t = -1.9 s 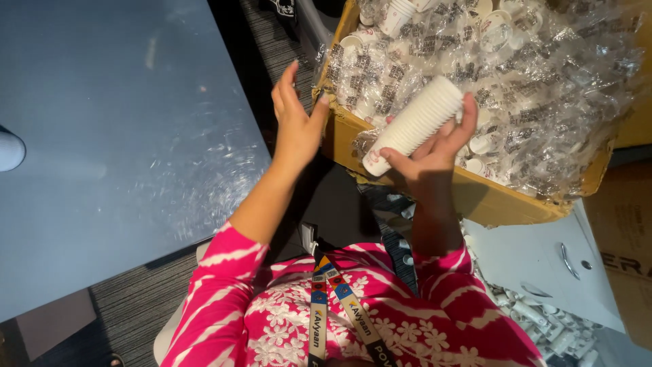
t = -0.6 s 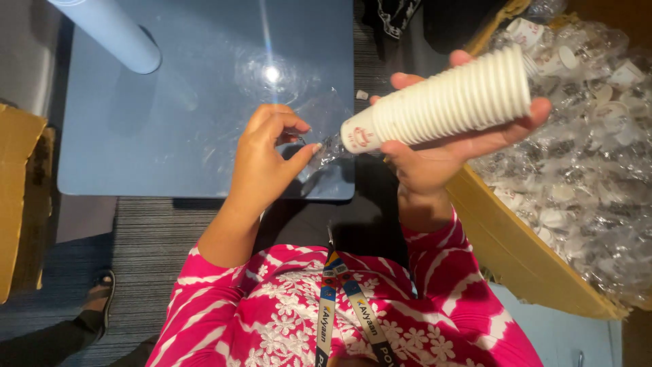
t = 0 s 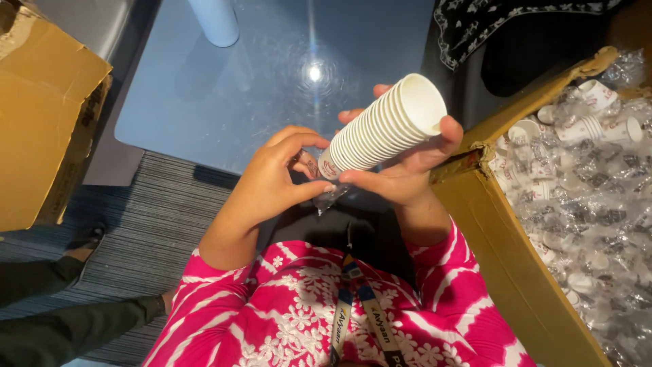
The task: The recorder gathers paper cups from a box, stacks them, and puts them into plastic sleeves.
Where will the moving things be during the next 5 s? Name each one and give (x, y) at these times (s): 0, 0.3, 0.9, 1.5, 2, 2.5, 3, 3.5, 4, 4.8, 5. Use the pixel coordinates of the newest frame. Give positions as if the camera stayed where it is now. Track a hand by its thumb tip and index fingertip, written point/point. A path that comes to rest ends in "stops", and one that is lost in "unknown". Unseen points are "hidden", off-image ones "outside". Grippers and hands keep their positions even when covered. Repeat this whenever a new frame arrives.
tall stack of white paper cups: (382, 129) (364, 136) (363, 143) (386, 144) (385, 136) (342, 146) (338, 149) (345, 167) (341, 177) (358, 199) (349, 190)
clear printed plastic sleeve: (320, 181) (306, 173) (304, 161) (322, 165) (333, 163) (339, 162) (339, 160) (345, 167) (339, 174) (358, 199) (349, 190)
left hand: (329, 188)/(327, 146) (329, 203)/(320, 142) (331, 187)/(318, 141) (353, 186)/(344, 132) (358, 180)/(351, 119) (354, 173)/(333, 107) (341, 170)/(329, 109) (362, 188)/(342, 156) (319, 170)/(305, 159) (365, 186)/(353, 175) (348, 141)/(341, 154)
right hand: (340, 178)/(444, 116) (327, 184)/(414, 131) (332, 181)/(408, 144) (349, 179)/(432, 151) (360, 170)/(435, 133) (350, 193)/(358, 145) (359, 159)/(355, 142) (372, 153)/(368, 147) (348, 195)/(375, 185) (375, 182)/(376, 176) (375, 143)/(377, 131)

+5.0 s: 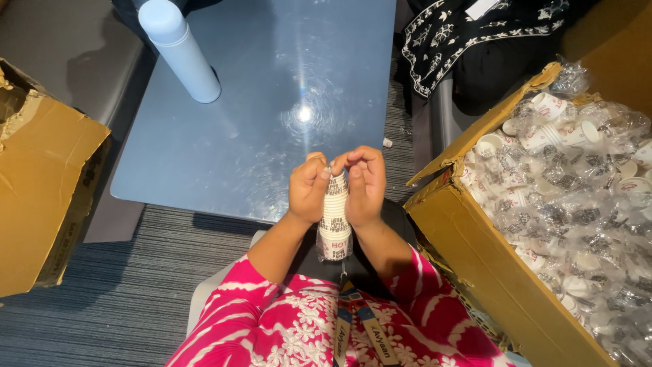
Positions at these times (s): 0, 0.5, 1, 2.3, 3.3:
tall stack of white paper cups: (335, 214) (334, 202) (315, 124) (309, 96) (281, 98)
clear printed plastic sleeve: (335, 214) (334, 202) (315, 126) (309, 98) (281, 98)
left hand: (329, 170)/(325, 182) (300, 151)/(315, 150) (328, 138)/(304, 111) (325, 112)/(284, 81) (295, 112)/(250, 88)
right hand: (353, 169)/(354, 158) (329, 149)/(328, 153) (347, 134)/(336, 136) (339, 147)/(339, 139) (553, 207)/(566, 192)

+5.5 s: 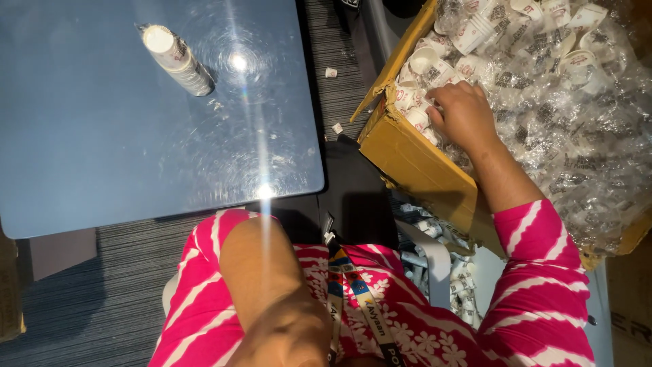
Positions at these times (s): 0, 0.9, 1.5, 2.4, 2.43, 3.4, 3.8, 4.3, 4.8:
short stack of white paper cups: hidden hidden (366, 137) (307, 139) (307, 139) (313, 145) (304, 150) (308, 164) (313, 155)
white paper cup with red print: hidden hidden hidden (456, 14) (442, 27) hidden hidden hidden hidden
white paper cup with red print: hidden hidden hidden hidden hidden (431, 49) (401, 68) (320, 160) hidden
right hand: (429, 109)/(430, 98) (439, 109)/(444, 103) (382, 161)/(384, 152) (457, 42)/(458, 41) (449, 51)/(447, 52) (416, 78)/(412, 72) (424, 58)/(419, 46) (330, 144)/(320, 130) (407, 114)/(409, 96)

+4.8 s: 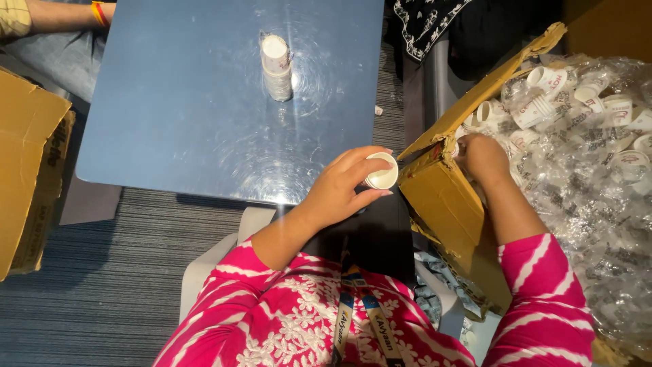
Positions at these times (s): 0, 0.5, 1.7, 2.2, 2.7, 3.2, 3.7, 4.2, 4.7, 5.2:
short stack of white paper cups: (379, 171) (378, 172) (372, 166) (361, 163) (355, 164) (351, 160) (350, 146) (350, 147) (355, 147) (350, 158)
white paper cup with red print: (458, 149) (464, 140) (416, 156) (401, 146) (372, 146) hidden hidden hidden hidden hidden
left hand: (386, 193)/(386, 165) (387, 192)/(385, 152) (387, 187)/(378, 127) (377, 184)/(358, 122) (373, 181)/(351, 118) (362, 174)/(353, 120) (360, 169)/(338, 109) (354, 164)/(349, 128) (353, 166)/(355, 128) (361, 173)/(360, 130)
right hand: (457, 158)/(462, 142) (462, 149)/(469, 130) (408, 177)/(432, 141) (385, 171)/(402, 140) (374, 164)/(383, 149) (351, 173)/(359, 159) (365, 157)/(369, 150) (371, 154)/(364, 150) (376, 153)/(369, 150) (366, 158)/(361, 148)

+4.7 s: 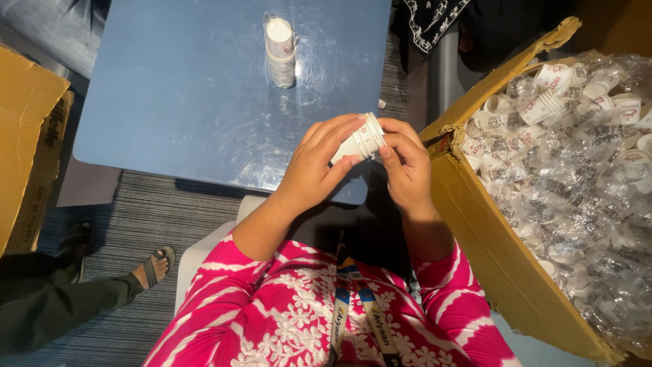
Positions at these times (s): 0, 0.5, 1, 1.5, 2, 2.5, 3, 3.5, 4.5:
short stack of white paper cups: (359, 140) (354, 150) (349, 146) (353, 146) (354, 146) (356, 150) (358, 151) (378, 161) (368, 148)
white paper cup with red print: hidden hidden hidden hidden hidden hidden (537, 118) (405, 152) hidden
left hand: (356, 159)/(360, 120) (364, 167)/(365, 122) (360, 167)/(353, 132) (363, 166)/(358, 130) (361, 165)/(358, 129) (367, 168)/(361, 127) (369, 170)/(362, 129) (387, 181)/(383, 144) (372, 166)/(372, 130)
right hand: (380, 147)/(373, 143) (370, 151)/(364, 140) (518, 133)/(525, 117) (546, 111)/(548, 95) (540, 117)/(544, 115) (519, 115)/(524, 106) (528, 128)/(545, 108) (416, 182)/(413, 169) (556, 108)/(557, 100)

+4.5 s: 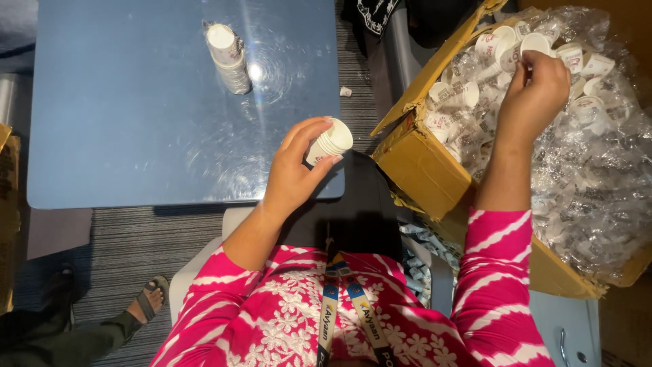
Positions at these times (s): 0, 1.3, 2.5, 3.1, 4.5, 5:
left hand: (337, 159)/(329, 124) (336, 156)/(332, 124) (340, 168)/(339, 126) (339, 168)/(329, 118) (323, 162)/(318, 120) (329, 165)/(322, 125)
right hand: (508, 72)/(507, 63) (473, 87)/(489, 64) (417, 114)/(405, 98) (482, 89)/(488, 75) outside (410, 148)/(411, 131)

